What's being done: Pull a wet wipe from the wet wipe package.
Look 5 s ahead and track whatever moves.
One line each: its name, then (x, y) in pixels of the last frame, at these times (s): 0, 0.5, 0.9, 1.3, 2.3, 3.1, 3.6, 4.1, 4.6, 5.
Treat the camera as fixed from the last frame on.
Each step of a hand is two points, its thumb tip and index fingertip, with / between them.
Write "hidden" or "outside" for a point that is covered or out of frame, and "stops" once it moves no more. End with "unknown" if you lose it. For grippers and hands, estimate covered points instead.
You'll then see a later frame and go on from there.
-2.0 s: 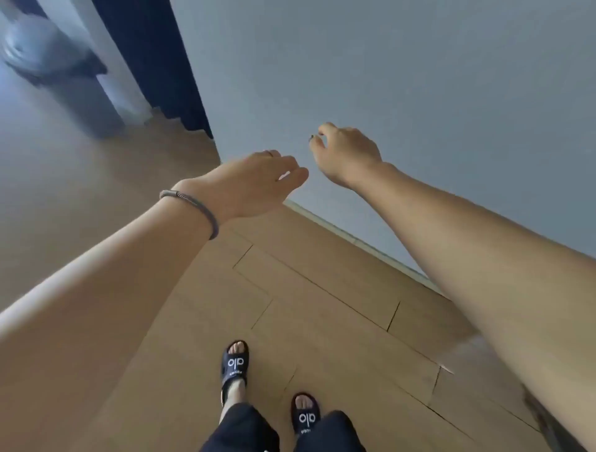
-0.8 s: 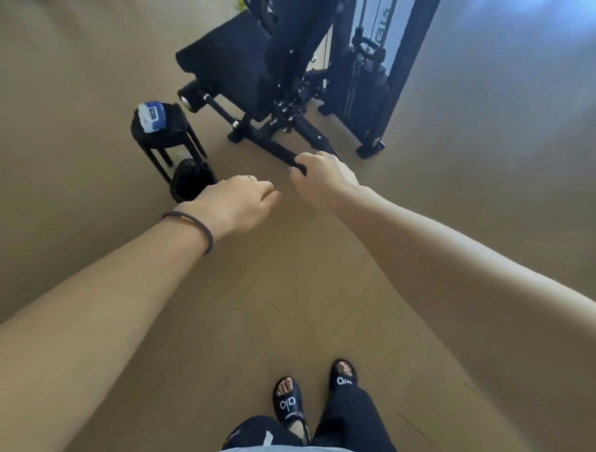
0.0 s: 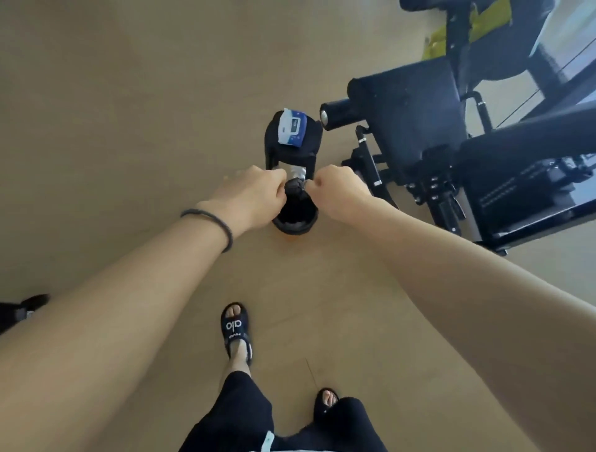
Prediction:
blue and white wet wipe package: (292, 128) (292, 128) (292, 128) (291, 122) (293, 141) (297, 142) (294, 138) stops
left hand: (276, 185)/(270, 192) (224, 104)/(234, 103) (246, 78)/(257, 75) (272, 85)/(283, 83) (302, 115)/(303, 113) (291, 128)/(300, 124) (296, 115)/(296, 115) (292, 121)/(296, 120) stops
right hand: (311, 180)/(318, 195) (269, 109)/(274, 109) (279, 92)/(285, 91) (279, 101)/(292, 105) (279, 130)/(306, 130) (281, 131)/(289, 128) (283, 130)/(293, 128) stops

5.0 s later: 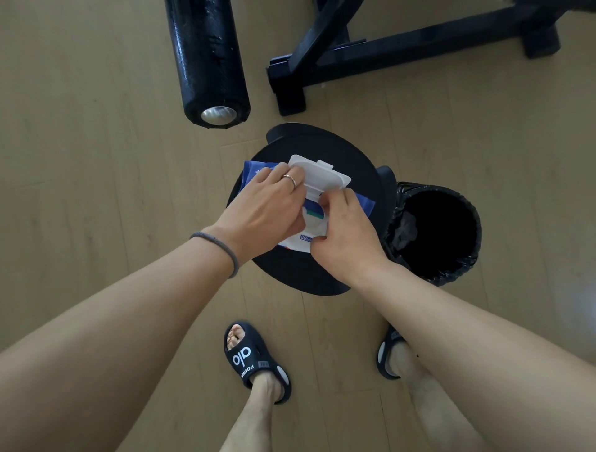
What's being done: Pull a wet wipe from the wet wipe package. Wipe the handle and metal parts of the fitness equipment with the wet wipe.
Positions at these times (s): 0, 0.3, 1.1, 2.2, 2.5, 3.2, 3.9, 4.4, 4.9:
blue and white wet wipe package: (311, 207) (308, 208) (307, 209) (303, 207) (299, 214) stops
white wet wipe: hidden hidden (261, 210) (253, 245) (251, 255) hidden hidden hidden hidden
left hand: (300, 204)/(292, 195) (293, 204)/(289, 204) (257, 173)/(258, 188) (255, 234)/(276, 204) (265, 195)/(257, 181) unknown
right hand: (316, 237)/(319, 201) (316, 244)/(315, 204) (313, 245)/(310, 207) (310, 265)/(286, 212) (314, 209)/(297, 182) unknown

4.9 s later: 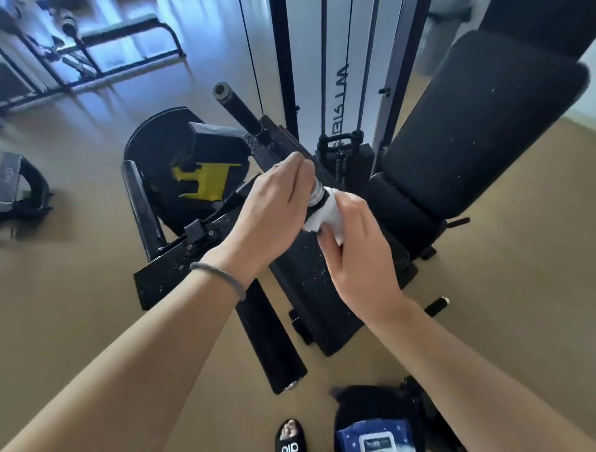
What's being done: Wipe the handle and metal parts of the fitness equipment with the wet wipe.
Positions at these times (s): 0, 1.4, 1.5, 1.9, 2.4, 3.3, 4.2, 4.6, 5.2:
white wet wipe: (327, 214) (356, 247) (375, 247) (369, 257) (368, 264) (370, 255) hidden hidden (331, 188)
left hand: (305, 166)/(299, 191) (304, 161)/(299, 192) (303, 163)/(302, 192) (299, 164)/(298, 193) (299, 163)/(299, 194) (373, 296)/(351, 263) (322, 255)/(322, 265) unknown
right hand: (321, 219)/(333, 195) (363, 257)/(362, 238) (387, 257)/(377, 245) (370, 293)/(372, 250) (349, 320)/(373, 258) (407, 284)/(389, 224) (311, 218)/(318, 194) (292, 201)/(310, 202) (318, 218)/(333, 222)

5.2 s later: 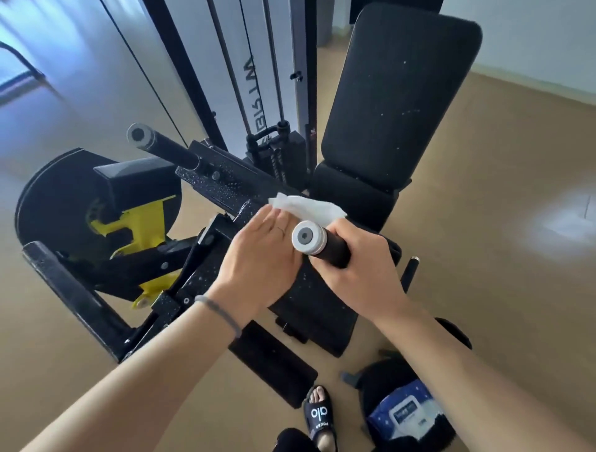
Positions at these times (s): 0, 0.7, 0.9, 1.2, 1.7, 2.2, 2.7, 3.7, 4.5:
white wet wipe: (307, 209) (293, 206) (289, 201) (256, 180) (253, 187) (228, 161) (223, 165) (196, 171) (201, 139)
left hand: (297, 241)/(286, 213) (295, 240)/(277, 213) (305, 240)/(298, 209) (277, 208)/(261, 188) (265, 219)/(256, 192) (238, 187)/(229, 161) (231, 186)/(225, 167) (209, 179)/(212, 192) (184, 174)/(197, 139)
right hand: (311, 250)/(331, 251) (314, 244)/(329, 251) (314, 245)/(325, 248) (316, 244)/(328, 251) (325, 282)/(301, 240) (266, 189)/(275, 176) (254, 176)/(260, 168) (234, 150)/(240, 165) (215, 145)/(228, 169)

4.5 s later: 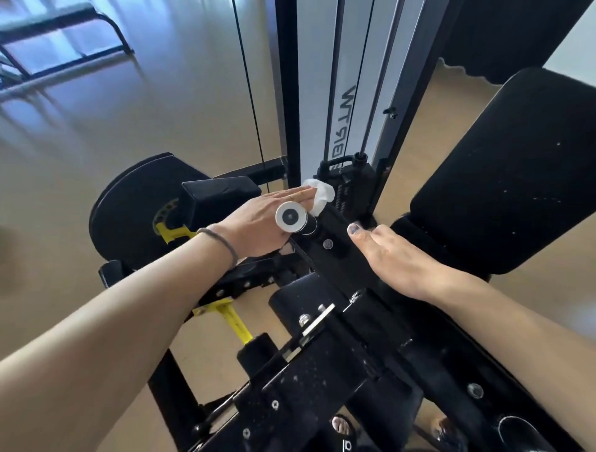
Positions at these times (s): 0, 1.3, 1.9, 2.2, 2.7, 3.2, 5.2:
white wet wipe: (318, 195) (306, 208) (317, 211) (294, 235) (305, 266) (291, 248) (328, 288)
left hand: (289, 229)/(313, 193) (288, 237)/(298, 199) (322, 217)/(310, 213) (303, 233)/(300, 229) (293, 257)/(310, 251) (279, 232)/(282, 231) (319, 283)/(323, 290)
right hand: (351, 222)/(344, 240) (353, 228)/(346, 237) (350, 235)/(348, 251) (350, 235)/(351, 241) (343, 236)/(349, 262) (344, 238)/(358, 263) (350, 232)/(361, 264)

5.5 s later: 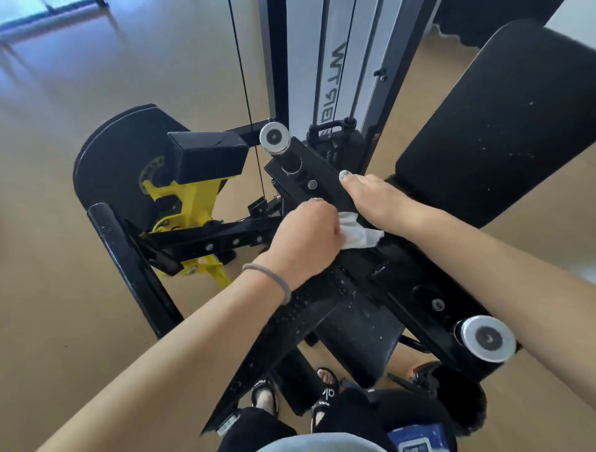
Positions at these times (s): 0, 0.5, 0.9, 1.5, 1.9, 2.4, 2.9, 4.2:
white wet wipe: (356, 232) (373, 238) (375, 272) (374, 277) (357, 256) (368, 286) (394, 327) (420, 337)
left hand: (331, 231)/(329, 239) (351, 228)/(352, 229) (351, 253)/(361, 261) (339, 277)/(354, 272) (332, 262)/(336, 264) (355, 305)/(350, 284) (366, 300)/(376, 308) (413, 328)/(384, 343)
right hand: (342, 170)/(332, 191) (389, 197)/(370, 199) (421, 206)/(386, 213) (534, 269)/(450, 326) (530, 293)/(447, 322) (530, 299)/(450, 316) (520, 295)/(448, 310) (522, 282)/(452, 317)

